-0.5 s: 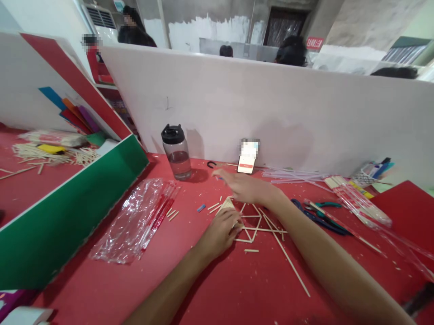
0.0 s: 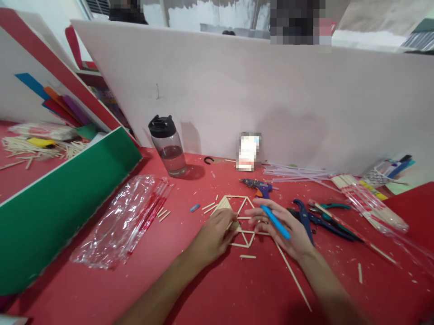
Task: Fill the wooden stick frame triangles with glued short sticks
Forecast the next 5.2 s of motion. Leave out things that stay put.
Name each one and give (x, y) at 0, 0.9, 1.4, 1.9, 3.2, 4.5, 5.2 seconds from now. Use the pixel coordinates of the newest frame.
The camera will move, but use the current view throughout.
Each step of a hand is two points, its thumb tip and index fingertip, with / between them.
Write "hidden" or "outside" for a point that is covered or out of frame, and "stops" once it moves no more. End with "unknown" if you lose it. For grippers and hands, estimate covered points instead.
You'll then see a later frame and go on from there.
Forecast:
blue pen: (275, 222) (266, 225) (262, 227) (262, 226) (258, 243) (266, 221) (253, 226)
blue pen cap: (195, 208) (195, 208) (195, 208) (195, 208) (195, 208) (230, 223) (227, 228)
long wooden stick: (258, 233) (258, 230) (258, 231) (258, 232) (259, 233) (253, 232) (267, 233)
right hand: (270, 210)/(255, 206) (248, 226)/(247, 230) (246, 227)/(246, 233) (246, 227)/(247, 234) (251, 231)/(238, 228) (255, 221)/(253, 222) (247, 229)/(249, 221)

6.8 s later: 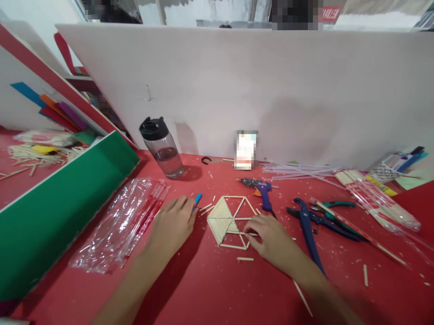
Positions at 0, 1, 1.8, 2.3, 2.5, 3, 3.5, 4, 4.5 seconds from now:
blue pen: (196, 201) (192, 211) stops
dark blue cutting pliers: (306, 226) (306, 226) (306, 226) (306, 226) (306, 226) (306, 226) (308, 230) (311, 230) (306, 209)
long wooden stick: (255, 235) (254, 234) (255, 233) (256, 233) (256, 233) (259, 235) stops
left hand: (196, 211)/(195, 213) (219, 233)/(224, 236) (234, 237)/(236, 230) (234, 233)/(236, 233) (235, 233)/(239, 235) (234, 232)/(238, 236) stops
right hand: (247, 233)/(245, 237) (245, 236)/(245, 238) (246, 236)/(244, 237) (245, 235)/(243, 237) (246, 235)/(242, 237) (258, 222)/(255, 226) (305, 214)/(308, 210) (304, 226)/(311, 209) (297, 209)/(298, 203)

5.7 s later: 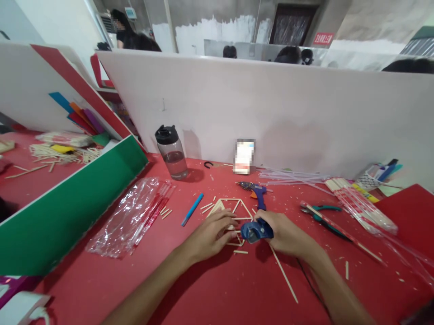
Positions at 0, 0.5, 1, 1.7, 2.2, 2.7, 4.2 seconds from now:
dark blue cutting pliers: (258, 231) (276, 230) (329, 200) (277, 221) (264, 217) (258, 218) (243, 220)
long wooden stick: (239, 231) (252, 232) (263, 202) (258, 173) (265, 184) (263, 193) (257, 198)
left hand: (235, 232)/(241, 229) (246, 235)/(257, 241) (224, 210)/(231, 211) (239, 199)/(247, 191) (242, 206)/(254, 198) (234, 218)/(256, 206) (219, 223)/(246, 219)
right hand: (268, 233)/(258, 230) (277, 231)/(269, 221) (347, 183)/(319, 181) (264, 212)/(258, 221) (261, 224)/(252, 213) (256, 222)/(246, 219) (247, 224)/(240, 221)

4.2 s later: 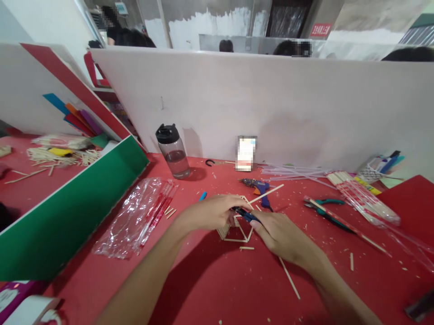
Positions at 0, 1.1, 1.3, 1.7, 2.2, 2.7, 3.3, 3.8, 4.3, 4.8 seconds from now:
dark blue cutting pliers: (250, 218) (233, 207) (236, 209) (269, 213) (298, 224) stops
long wooden stick: (263, 195) (248, 192) (254, 208) (242, 189) (216, 190) stops
short wooden stick piece: hidden hidden hidden hidden hidden hidden (238, 204) (243, 213) (238, 219) (235, 222)
left hand: (225, 221)/(252, 216) (219, 214)/(242, 208) (220, 214)/(244, 210) (214, 201)/(233, 194) (198, 202)/(210, 196) (196, 210)/(207, 206) (238, 216)/(254, 198) (241, 215)/(251, 210) (233, 217)/(234, 222) (231, 221)/(230, 229)
right hand: (252, 221)/(245, 218) (237, 212)/(243, 215) (239, 214)/(245, 216) (265, 213)/(272, 216) (290, 215)/(296, 211) (254, 210)/(251, 200) (238, 210)/(236, 210) (250, 212)/(250, 219) (241, 220)/(243, 226) (242, 223)/(241, 226)

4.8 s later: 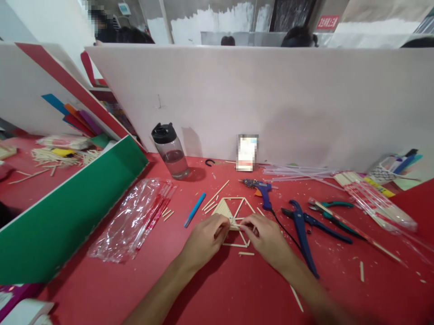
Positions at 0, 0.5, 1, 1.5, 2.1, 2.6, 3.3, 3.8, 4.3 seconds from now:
left hand: (230, 225)/(228, 233) (227, 228)/(228, 238) (214, 230)/(228, 225) (212, 233)/(228, 227) (214, 232)/(226, 234) (227, 230)/(228, 230) (222, 234)/(229, 230) (223, 232)/(230, 228) (227, 234)/(235, 234)
right hand: (242, 227)/(240, 230) (241, 229)/(237, 233) (243, 230)/(238, 235) (240, 229)/(237, 235) (239, 230)/(238, 239) (240, 230)/(240, 232) (240, 230)/(237, 234) (241, 229)/(238, 234) (240, 237)/(237, 243)

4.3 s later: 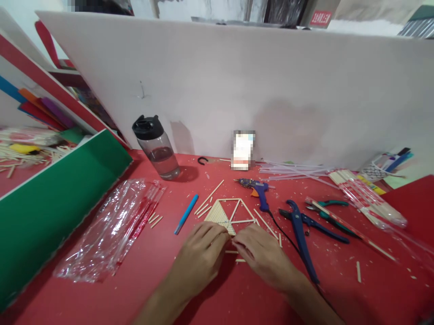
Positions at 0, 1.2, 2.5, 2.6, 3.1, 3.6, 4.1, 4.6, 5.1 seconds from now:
blue hot glue gun: (257, 187) (274, 192) (254, 243) (253, 243) (253, 243) (254, 244) (254, 246) (264, 242) (265, 241)
left hand: (223, 243)/(232, 242) (216, 231)/(221, 235) (212, 232)/(220, 233) stops
right hand: (237, 244)/(233, 250) (274, 213)/(269, 205) (249, 245)/(260, 255) (249, 245)/(260, 255) (249, 244)/(261, 255) (251, 247)/(259, 255) (253, 249)/(260, 259) (263, 246)/(270, 252) (263, 245)/(271, 252)

